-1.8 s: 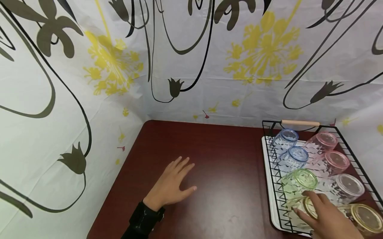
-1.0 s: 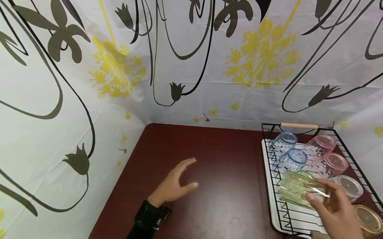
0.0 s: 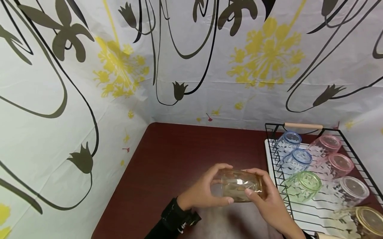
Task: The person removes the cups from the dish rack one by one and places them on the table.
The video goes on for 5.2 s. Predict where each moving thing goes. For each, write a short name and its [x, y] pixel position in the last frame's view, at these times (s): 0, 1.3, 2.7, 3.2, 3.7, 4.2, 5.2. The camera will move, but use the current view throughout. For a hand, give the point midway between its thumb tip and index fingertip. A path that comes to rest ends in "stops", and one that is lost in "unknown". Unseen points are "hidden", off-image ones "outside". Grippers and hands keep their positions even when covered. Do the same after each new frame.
yellow translucent cup: [241, 186] [218, 168] [196, 136] stops
left hand: [234, 184] [220, 167] [201, 132] [202, 132] [203, 134] [196, 154] [198, 175]
right hand: [249, 181] [252, 185] [281, 188] [292, 188] [299, 185] [302, 182] [298, 184]

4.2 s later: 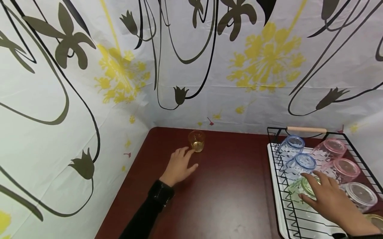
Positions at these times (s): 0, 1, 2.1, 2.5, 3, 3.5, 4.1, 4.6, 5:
green translucent cup: [303, 190] [300, 194] [306, 196] [285, 195] [264, 194] [250, 196] [248, 196] [229, 185] [208, 174]
left hand: [198, 158] [200, 180] [201, 177] [205, 179] [225, 184] [238, 192] [237, 194] [225, 183] [210, 171]
right hand: [306, 187] [302, 190] [307, 192] [292, 190] [272, 190] [257, 190] [255, 190] [262, 187] [266, 188]

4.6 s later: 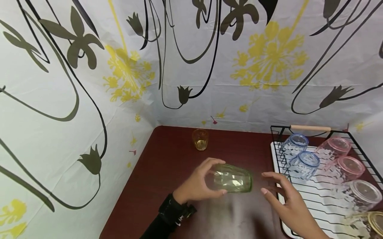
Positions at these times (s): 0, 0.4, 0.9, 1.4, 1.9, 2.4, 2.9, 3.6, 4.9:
green translucent cup: [232, 179] [211, 169] [201, 161] [199, 157] stops
left hand: [228, 178] [213, 168] [205, 159] [205, 154] [206, 153] [207, 151] [203, 158] [197, 175] [194, 176]
right hand: [264, 183] [268, 184] [276, 186] [282, 187] [288, 188] [295, 184] [303, 171] [305, 162] [301, 166]

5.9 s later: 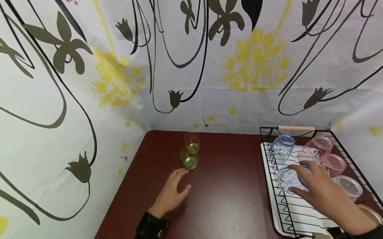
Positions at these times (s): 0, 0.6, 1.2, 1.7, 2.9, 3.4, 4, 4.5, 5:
blue translucent cup: [293, 178] [279, 184] [257, 194] [247, 193] [217, 184] [198, 179] [188, 176] [186, 174] [185, 173]
left hand: [192, 179] [202, 179] [225, 188] [237, 191] [220, 182] [204, 177] [196, 174] stops
right hand: [293, 181] [279, 184] [257, 189] [249, 191] [250, 190] [259, 187] [272, 183] [278, 179] [284, 158]

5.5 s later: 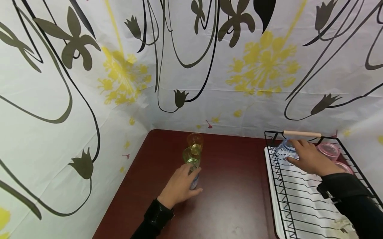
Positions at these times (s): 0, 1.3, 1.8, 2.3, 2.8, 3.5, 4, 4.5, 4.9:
blue translucent cup: [285, 151] [284, 152] [285, 151] [295, 157] [303, 177] [293, 193] [261, 193] [237, 194] [235, 193]
left hand: [204, 180] [208, 186] [205, 184] [206, 185] [205, 183] [205, 180] [222, 186] [232, 191] [232, 192]
right hand: [291, 151] [287, 147] [291, 146] [297, 156] [304, 177] [297, 195] [269, 191] [246, 193] [243, 192]

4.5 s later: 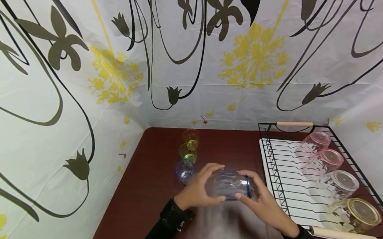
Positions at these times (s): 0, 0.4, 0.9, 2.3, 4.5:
blue translucent cup: [231, 185] [229, 184] [226, 186] [186, 187] [187, 185]
left hand: [227, 183] [227, 185] [223, 186] [193, 186] [198, 184]
right hand: [240, 184] [237, 183] [233, 185] [257, 185] unknown

